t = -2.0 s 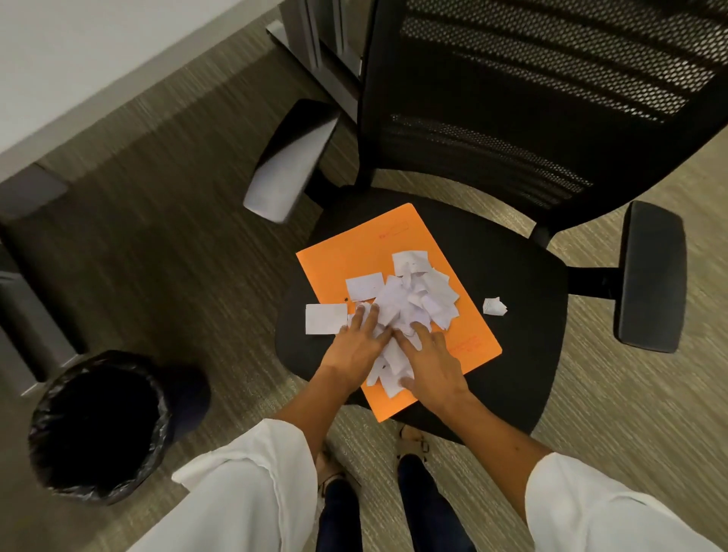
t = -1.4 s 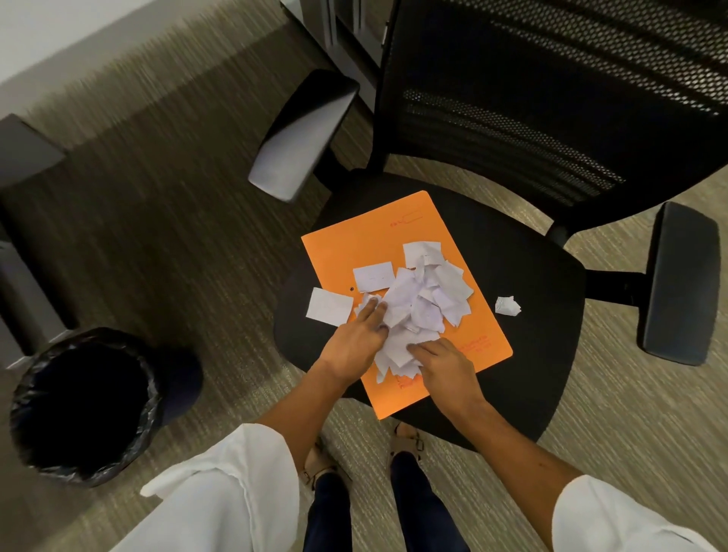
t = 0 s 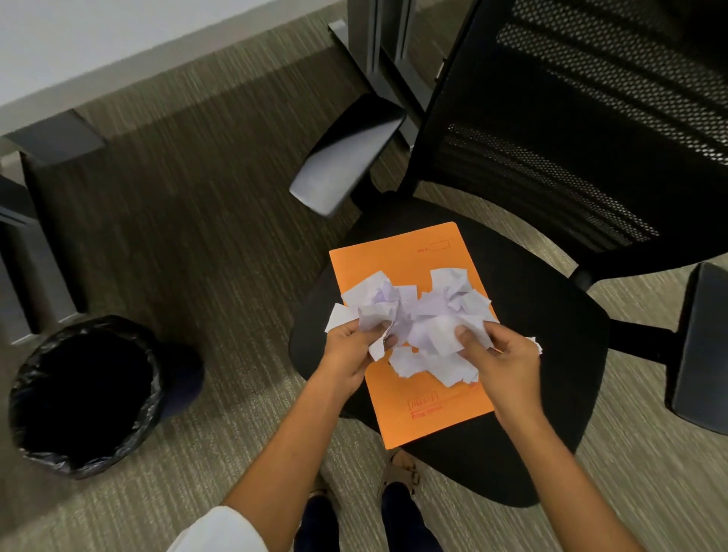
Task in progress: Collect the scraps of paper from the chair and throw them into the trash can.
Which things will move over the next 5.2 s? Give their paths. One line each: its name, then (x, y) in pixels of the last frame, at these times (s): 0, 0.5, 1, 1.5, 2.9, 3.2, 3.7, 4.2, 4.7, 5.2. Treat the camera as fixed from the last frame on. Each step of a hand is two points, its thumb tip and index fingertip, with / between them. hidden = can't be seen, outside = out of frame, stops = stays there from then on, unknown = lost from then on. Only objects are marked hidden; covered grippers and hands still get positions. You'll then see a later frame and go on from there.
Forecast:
bunch of white paper scraps: (400, 315) (397, 320) (397, 317) (374, 319) (383, 344) (373, 342) (163, 379) (87, 400) (142, 387) (142, 387)
bunch of white paper scraps: (464, 307) (464, 307) (464, 307) (464, 307) (464, 307) (464, 307) (464, 307) (464, 307) (464, 307) (448, 325)
square white paper scrap: hidden (408, 378) (331, 468) stops
small crumpled paper scrap: (536, 345) (536, 345) (536, 345) (536, 345) (396, 351) (374, 353) hidden hidden hidden hidden
left hand: (391, 325)/(393, 319) (402, 316)/(412, 310) (410, 322)/(418, 317) (380, 324)/(373, 307) (382, 350)/(385, 336) (374, 352)/(372, 339) (142, 384)/(138, 371) (58, 400)/(67, 400) (152, 360)/(148, 378) (349, 336)/(365, 289)
right hand: (460, 329)/(458, 332) (412, 317)/(418, 311) (407, 321)/(430, 317) (460, 388)/(471, 386) (398, 353)/(416, 355) (373, 351)/(409, 357) (341, 333)/(357, 330) (345, 330)/(364, 330) (413, 325)/(430, 326) (428, 349)/(472, 282)

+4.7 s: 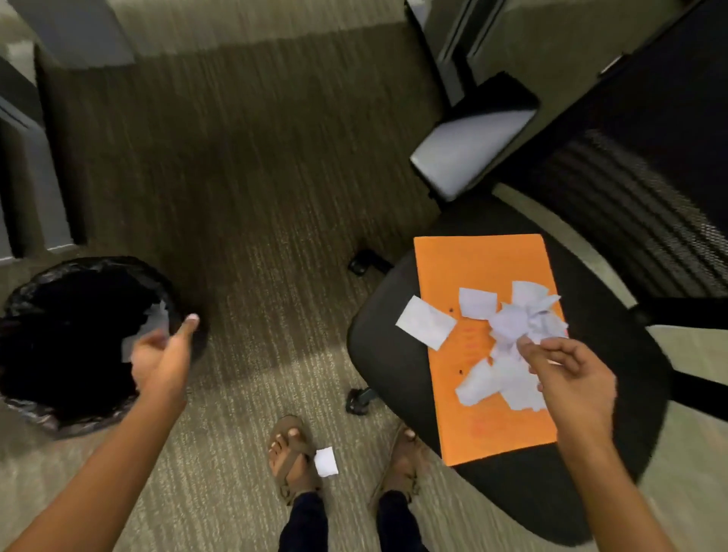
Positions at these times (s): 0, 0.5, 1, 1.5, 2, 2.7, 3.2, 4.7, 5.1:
bunch of white paper scraps: (528, 347) (526, 344) (517, 352) (576, 363) (542, 354) (522, 355) (451, 320) (430, 307) (433, 307)
creased white paper scrap: (529, 294) (529, 294) (529, 294) (529, 294) (529, 294) (529, 294) (529, 294) (529, 294) (503, 306)
left hand: (193, 318)/(181, 337) (426, 335)/(454, 288) (466, 311)/(462, 306) (500, 342)/(508, 336) (516, 339)/(532, 339) (540, 355)/(532, 333) (464, 322)/(458, 306) (441, 307)/(430, 286) (444, 307)/(431, 286)
right hand: (522, 340)/(538, 344) (513, 366)/(565, 303) (523, 365)/(545, 327) (595, 357)/(594, 356) (561, 346)/(572, 338) (553, 343)/(549, 333) (524, 342)/(546, 322) (495, 337)/(517, 260) (491, 343)/(488, 302)

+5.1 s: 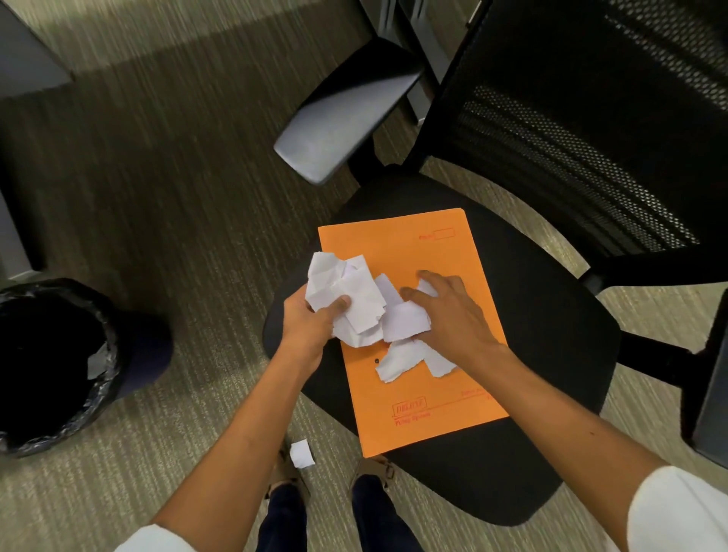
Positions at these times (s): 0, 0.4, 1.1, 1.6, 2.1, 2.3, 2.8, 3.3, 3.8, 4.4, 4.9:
bunch of white paper scraps: (347, 297) (357, 302) (371, 302) (355, 318) (348, 310) (356, 307) (345, 301) (334, 298) (332, 296) (319, 291) (300, 290)
small bunch of white paper scraps: (419, 351) (436, 367) (436, 367) (436, 367) (436, 367) (436, 367) (436, 367) (435, 357) (421, 354) (403, 351) (387, 337)
creased white paper scrap: (428, 287) (438, 289) hidden hidden (450, 298) stops
left hand: (347, 296)/(336, 276) (358, 302)/(351, 280) (344, 305)/(347, 284) (326, 321)/(319, 308) (319, 307)/(324, 294) (327, 307)/(334, 293) (342, 307)/(334, 288) (339, 300)/(329, 282) (335, 300)/(327, 282) (316, 295)/(304, 278) (284, 296)/(270, 281)
right hand: (408, 328)/(404, 285) (449, 309)/(430, 304) (366, 332)/(364, 334) (353, 330)/(355, 338) (325, 324)/(363, 304) (333, 319)/(381, 306) (442, 314)/(477, 301) (426, 362)/(440, 335) (419, 347)/(429, 323) (401, 344)/(419, 339) (388, 318)/(391, 310)

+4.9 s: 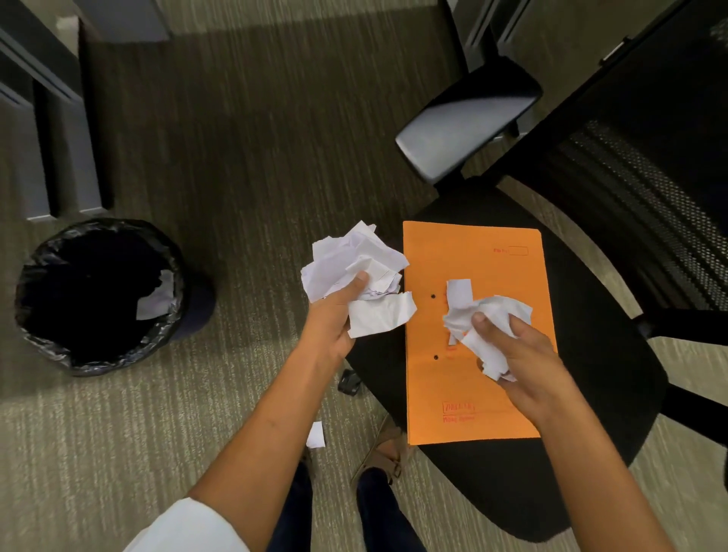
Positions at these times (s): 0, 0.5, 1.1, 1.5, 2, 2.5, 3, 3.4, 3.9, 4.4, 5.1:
bunch of white paper scraps: (357, 277) (192, 272) (79, 313) (95, 301) (151, 290) stops
small bunch of white paper scraps: (483, 332) (192, 261) (33, 264) (54, 271) hidden hidden hidden hidden hidden hidden hidden
rectangular white paper scrap: (460, 293) (460, 293) (460, 293) (460, 293) (460, 293) (460, 293) (460, 293) (466, 304) (458, 311) (439, 284) (386, 295)
creased white paper scrap: (515, 308) (515, 308) (515, 308) (515, 308) (515, 308) (515, 308) (515, 308) (495, 327) (485, 348) (441, 346) (387, 295)
left hand: (371, 277)/(358, 261) (146, 268)/(152, 258) outside/(17, 306) (35, 302)/(33, 302) (20, 274)/(70, 297) (291, 285)/(286, 284) (437, 322)/(452, 286) (462, 307)/(469, 294) (449, 296)/(456, 286) (430, 291)/(437, 266) (385, 298)/(386, 288)
right hand: (476, 317)/(472, 311) (193, 251)/(204, 247) (36, 257)/(49, 258) (40, 251)/(69, 265) (117, 209)/(147, 255) (372, 205)/(348, 218) (504, 330)/(531, 306) (511, 328)/(502, 311) (479, 341)/(477, 343) (449, 354)/(447, 345) (370, 310)/(400, 297)

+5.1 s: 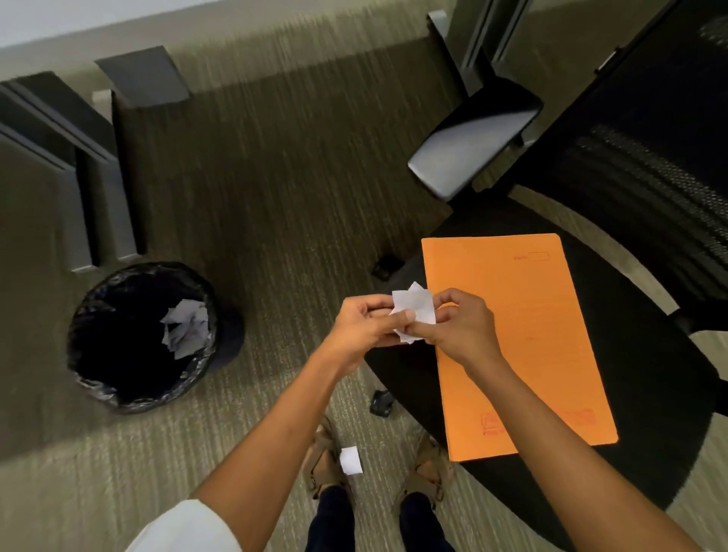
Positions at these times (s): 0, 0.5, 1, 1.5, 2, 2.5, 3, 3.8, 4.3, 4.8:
square white paper scrap: (350, 461) (350, 461) (350, 461) (350, 461) (350, 461) (350, 461) (350, 461) (350, 460) (346, 463) (198, 367)
rectangular white paper scrap: (413, 312) (306, 313) (135, 352) hidden hidden hidden hidden hidden hidden hidden
creased white paper scrap: (414, 312) (306, 313) (134, 352) hidden hidden hidden hidden hidden hidden hidden
left hand: (413, 315)/(412, 305) (304, 319)/(302, 311) (144, 357)/(140, 360) (174, 376)/(176, 387) (291, 461)/(290, 454) (313, 494)/(312, 491) (334, 509)/(336, 504) (346, 473)/(345, 463) (337, 470)/(330, 463) (192, 386)/(186, 383)
right hand: (399, 328)/(427, 313) (336, 295)/(361, 295) (258, 309)/(276, 317) (281, 320)/(290, 338) (338, 410)/(342, 427) (374, 472)/(373, 479) (349, 483)/(354, 471) (352, 477)/(351, 461) (352, 466)/(356, 457) (257, 340)/(246, 355)

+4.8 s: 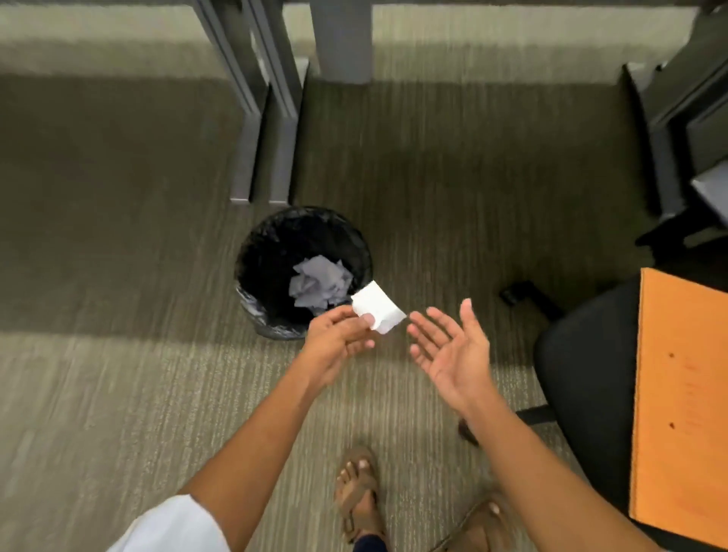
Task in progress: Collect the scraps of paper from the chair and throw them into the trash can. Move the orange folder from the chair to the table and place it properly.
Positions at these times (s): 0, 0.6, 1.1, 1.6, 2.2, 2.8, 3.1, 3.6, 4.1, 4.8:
orange folder: (686, 404) (686, 404) (686, 404) (686, 404) outside outside outside hidden hidden hidden
square white paper scrap: (378, 307) (293, 256) hidden hidden hidden hidden hidden hidden hidden hidden
left hand: (373, 322)/(370, 317) (294, 271)/(289, 270) (290, 259)/(300, 269) (432, 311)/(419, 316) (659, 389)/(627, 374) (669, 418)/(681, 392) (711, 368)/(725, 339) unknown
right hand: (464, 300)/(425, 313) (431, 230)/(373, 241) (442, 256)/(386, 266) (647, 317)/(546, 304) outside outside outside unknown

